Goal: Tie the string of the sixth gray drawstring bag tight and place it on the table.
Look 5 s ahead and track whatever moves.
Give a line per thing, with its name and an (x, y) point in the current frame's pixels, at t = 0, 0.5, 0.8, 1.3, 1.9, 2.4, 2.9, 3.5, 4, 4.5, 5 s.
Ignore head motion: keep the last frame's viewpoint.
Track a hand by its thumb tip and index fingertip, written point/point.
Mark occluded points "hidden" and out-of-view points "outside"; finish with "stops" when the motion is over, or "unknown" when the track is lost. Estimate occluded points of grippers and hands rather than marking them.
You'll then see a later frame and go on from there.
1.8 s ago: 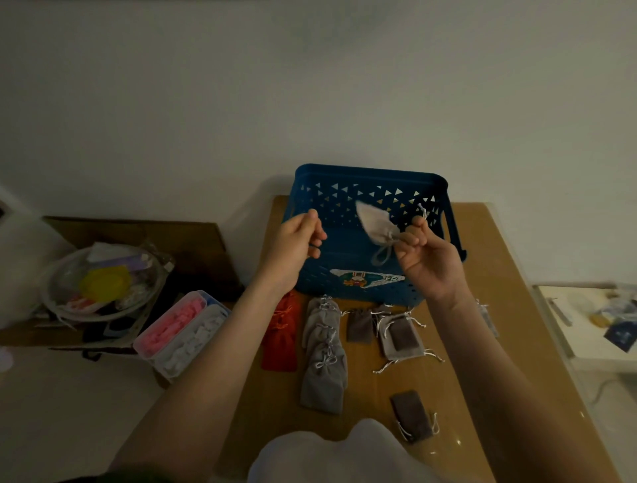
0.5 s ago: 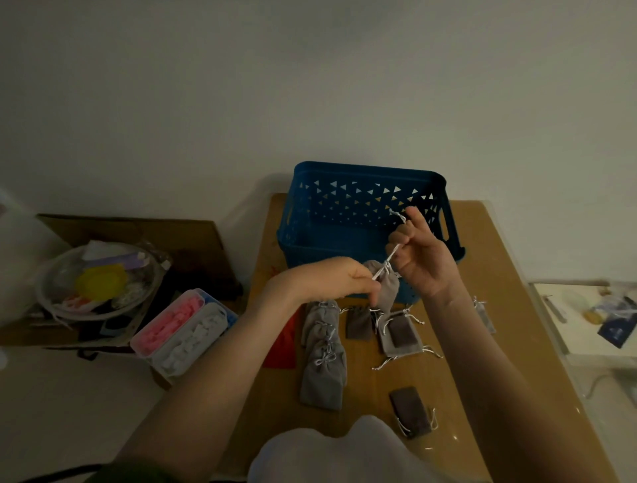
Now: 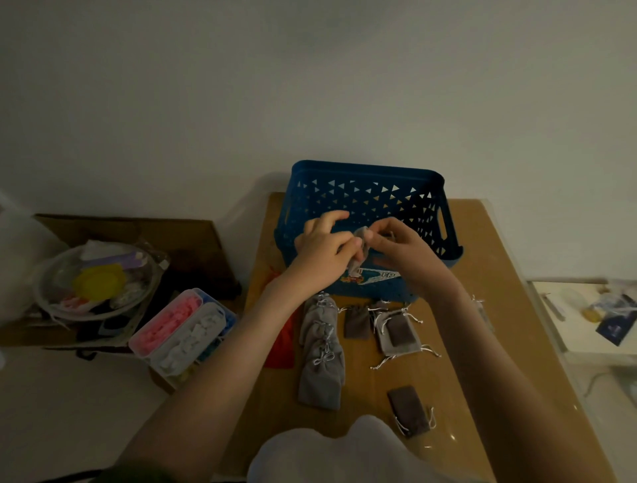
gray drawstring bag: (358, 251) (352, 252) (355, 259) (366, 251) (361, 254) (364, 271) (374, 262) (339, 282) (341, 281) (338, 283) (336, 285)
left hand: (357, 239)/(357, 260) (357, 235)/(353, 247) (344, 217)/(351, 248) (359, 228)/(357, 228) (351, 222)/(349, 218) (353, 219)/(356, 235) (329, 216)/(338, 225) (325, 219)/(333, 233) (320, 218)/(323, 226) (323, 222)/(317, 222) (337, 235)/(335, 225)
right hand: (365, 234)/(366, 239) (358, 235)/(354, 242) (371, 219)/(370, 226) (365, 214)/(366, 205) (371, 217)/(375, 199) (381, 224)/(374, 213) (387, 221)/(368, 207) (357, 251)/(344, 256) (351, 254)/(341, 255) (356, 242)/(354, 254) (388, 219)/(379, 225)

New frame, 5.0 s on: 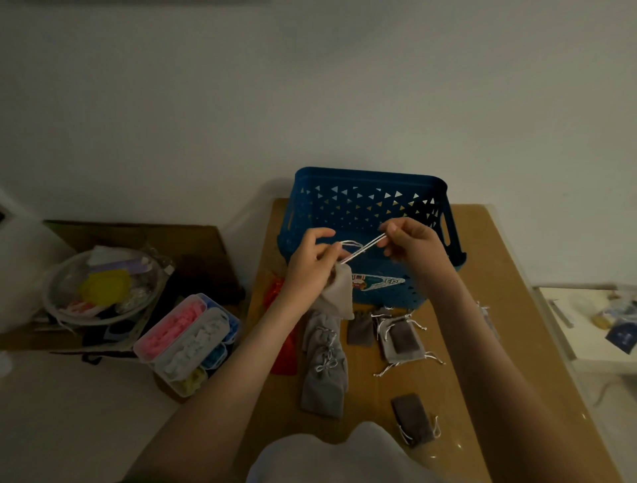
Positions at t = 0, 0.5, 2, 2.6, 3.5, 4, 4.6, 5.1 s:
gray drawstring bag: (338, 292) (334, 287) (350, 281) (364, 279) (355, 274) (363, 253) (356, 286) (363, 280)
left hand: (339, 242)/(337, 232) (333, 242)/(341, 248) (332, 215)/(343, 238) (342, 229)/(349, 235) (351, 229)/(343, 231) (312, 217)/(312, 224) (356, 223)/(352, 223) (351, 233)/(353, 234)
right hand: (389, 226)/(381, 231) (384, 224)/(381, 231) (343, 255)/(338, 240) (355, 247)/(350, 246) (357, 230)/(345, 244) (407, 210)/(393, 215) (355, 240)/(350, 248) (362, 235)/(357, 241)

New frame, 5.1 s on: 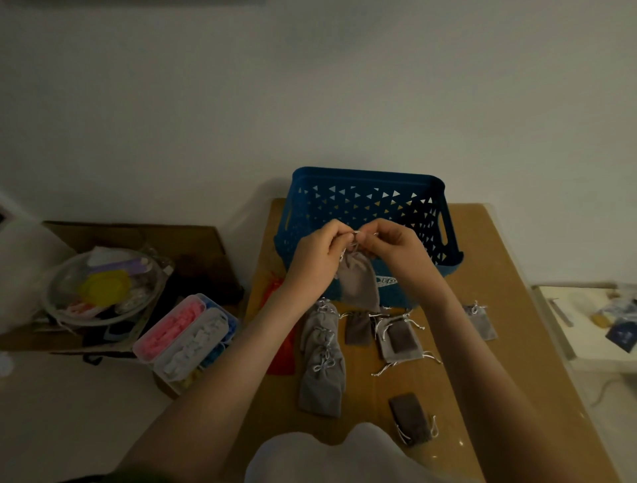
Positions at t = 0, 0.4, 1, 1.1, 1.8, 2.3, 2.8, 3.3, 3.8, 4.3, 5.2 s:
gray drawstring bag: (358, 280) (363, 277) (335, 263) (336, 263) (341, 277) (339, 278) (337, 277) (331, 270) (338, 275) (348, 282) (346, 292)
left hand: (346, 233)/(349, 234) (347, 232)/(355, 240) (325, 207)/(334, 217) (322, 203)/(331, 212) (341, 220)/(345, 225) (353, 235)/(352, 236) (340, 225)/(343, 241) (342, 227)/(348, 230) (340, 231)/(349, 238) (349, 247)/(351, 248) (345, 249)/(345, 239)
right hand: (357, 235)/(353, 241) (353, 232)/(350, 232) (374, 228)/(359, 225) (377, 228)/(362, 229) (357, 236)/(347, 238) (353, 236)/(352, 238) (352, 233)/(351, 237) (346, 237)/(345, 247) (345, 239)/(344, 251) (351, 246)/(345, 258) (350, 246)/(351, 254)

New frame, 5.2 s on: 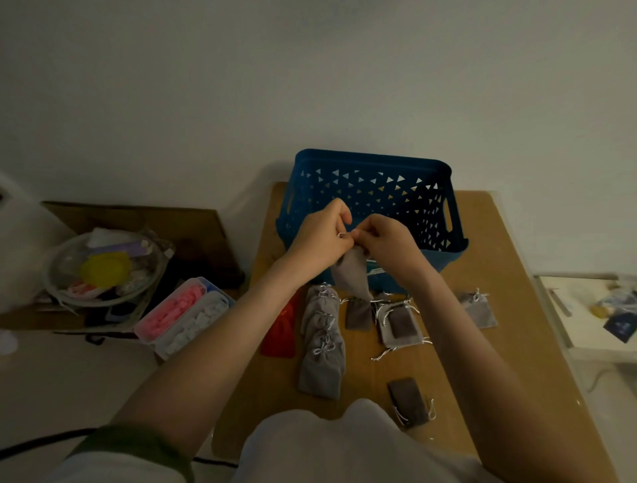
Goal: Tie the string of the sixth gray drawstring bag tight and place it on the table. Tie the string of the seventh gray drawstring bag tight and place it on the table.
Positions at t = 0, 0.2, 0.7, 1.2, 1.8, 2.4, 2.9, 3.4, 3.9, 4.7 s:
gray drawstring bag: (351, 273) (352, 274) (331, 287) (293, 317) (313, 309) (268, 337) (276, 339) stops
gray drawstring bag: (399, 328) (399, 328) (399, 328) (399, 328) (399, 328) (399, 328) (399, 328) (393, 311) (452, 315) (387, 323)
small dark brown pouch: (402, 323) (402, 323) (402, 323) (402, 323) (402, 323) (402, 323) (402, 323) (397, 314) (447, 296) hidden
left hand: (349, 233)/(349, 222) (349, 227)/(353, 217) (338, 249)/(349, 230) (318, 268)/(310, 261) (306, 285)/(305, 293) (275, 321)/(273, 326) (320, 295)/(317, 300) (352, 312)/(352, 318) (365, 312)/(367, 317) (375, 303)/(371, 307)
right hand: (354, 230)/(355, 238) (357, 232)/(354, 237) (345, 242)/(338, 255) (320, 276)/(320, 280) (331, 282)/(330, 282) (344, 313)/(335, 311) (396, 333)/(420, 319) (395, 334)/(404, 315) (453, 307)/(447, 302) (393, 288)/(382, 297)

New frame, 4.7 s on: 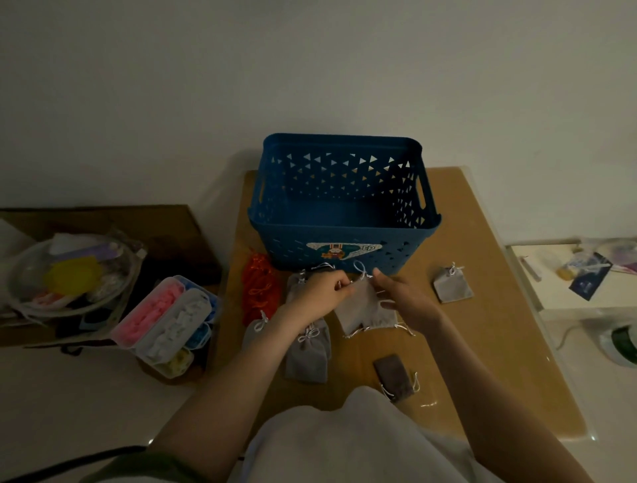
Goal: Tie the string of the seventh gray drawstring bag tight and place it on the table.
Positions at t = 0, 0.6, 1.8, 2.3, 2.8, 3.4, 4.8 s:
gray drawstring bag: (357, 305) (357, 275) (342, 280) (322, 284) (318, 299) (325, 303) (334, 290)
left hand: (354, 285)/(351, 290) (325, 255)/(330, 272) (337, 244)/(355, 257) (329, 244)/(342, 265) (347, 258)/(348, 273) (352, 264)/(350, 281) (354, 261)/(352, 283)
right hand: (372, 270)/(362, 279) (376, 258)/(365, 263) (374, 252)/(371, 248) (372, 261)/(363, 253) (349, 255)/(342, 265) (379, 233)/(373, 241) (349, 239)/(345, 252)

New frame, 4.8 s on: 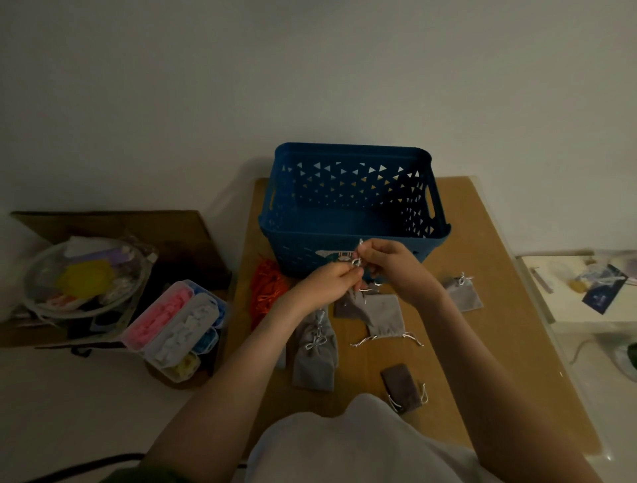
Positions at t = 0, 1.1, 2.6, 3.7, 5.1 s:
gray drawstring bag: (354, 299) (350, 281) (337, 289) (362, 280) (366, 291)
left hand: (363, 269)/(361, 291) (330, 243)/(339, 260) (325, 236)/(335, 254) (361, 250)/(362, 267) (342, 245)/(346, 243)
right hand: (358, 247)/(354, 260) (358, 249)/(344, 267) (356, 270)/(357, 283) (350, 229)/(354, 243) (351, 257)/(354, 261)

